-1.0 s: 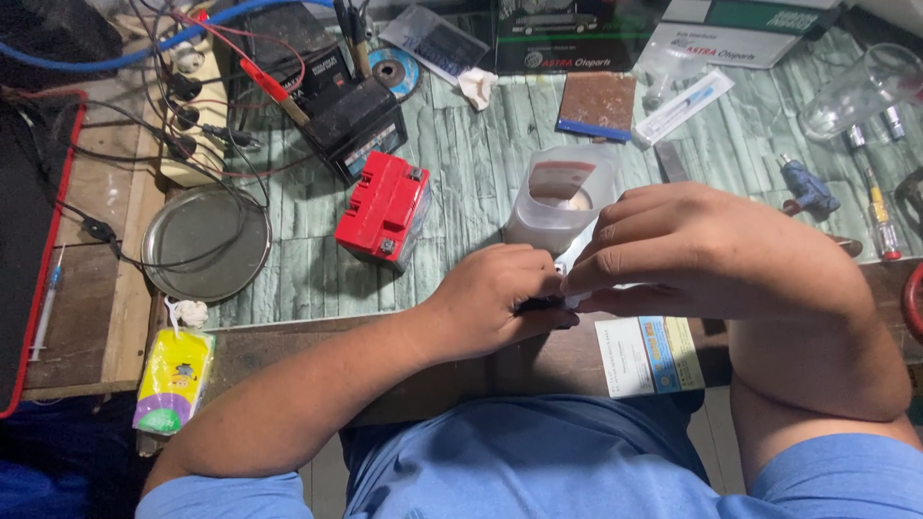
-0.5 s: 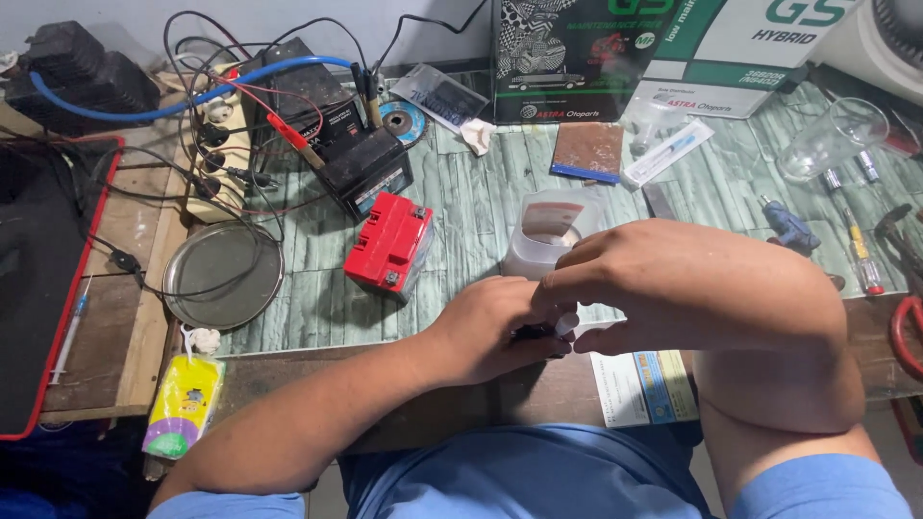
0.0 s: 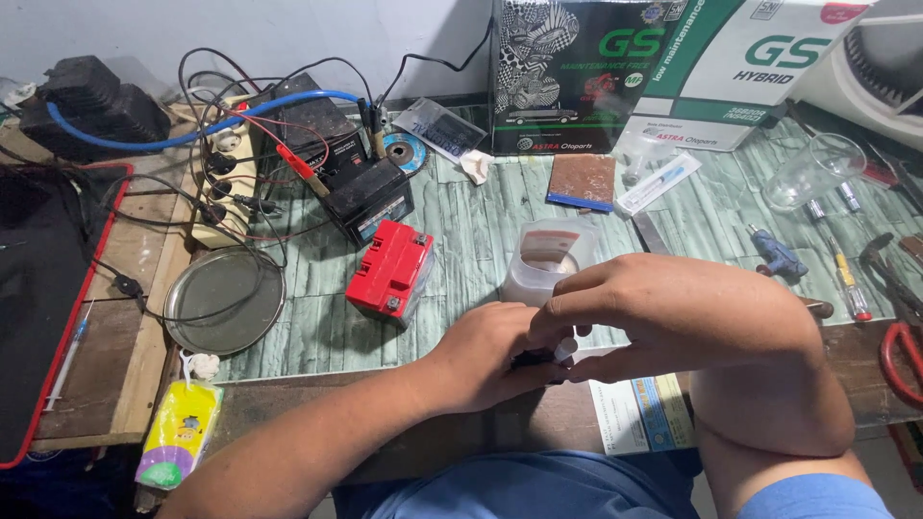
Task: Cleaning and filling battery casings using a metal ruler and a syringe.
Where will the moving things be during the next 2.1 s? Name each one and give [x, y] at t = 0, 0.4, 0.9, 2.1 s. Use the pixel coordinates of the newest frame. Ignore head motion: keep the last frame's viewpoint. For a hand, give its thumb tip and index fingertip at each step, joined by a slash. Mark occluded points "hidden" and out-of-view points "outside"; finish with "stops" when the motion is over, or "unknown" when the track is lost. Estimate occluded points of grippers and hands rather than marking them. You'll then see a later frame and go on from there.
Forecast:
left hand: [567, 372]/[570, 348] [565, 375]/[558, 354] [566, 373]/[557, 358] [568, 376]/[548, 363]
right hand: [569, 378]/[547, 351] [569, 363]/[568, 352] [560, 363]/[557, 347] [574, 341]/[577, 346]

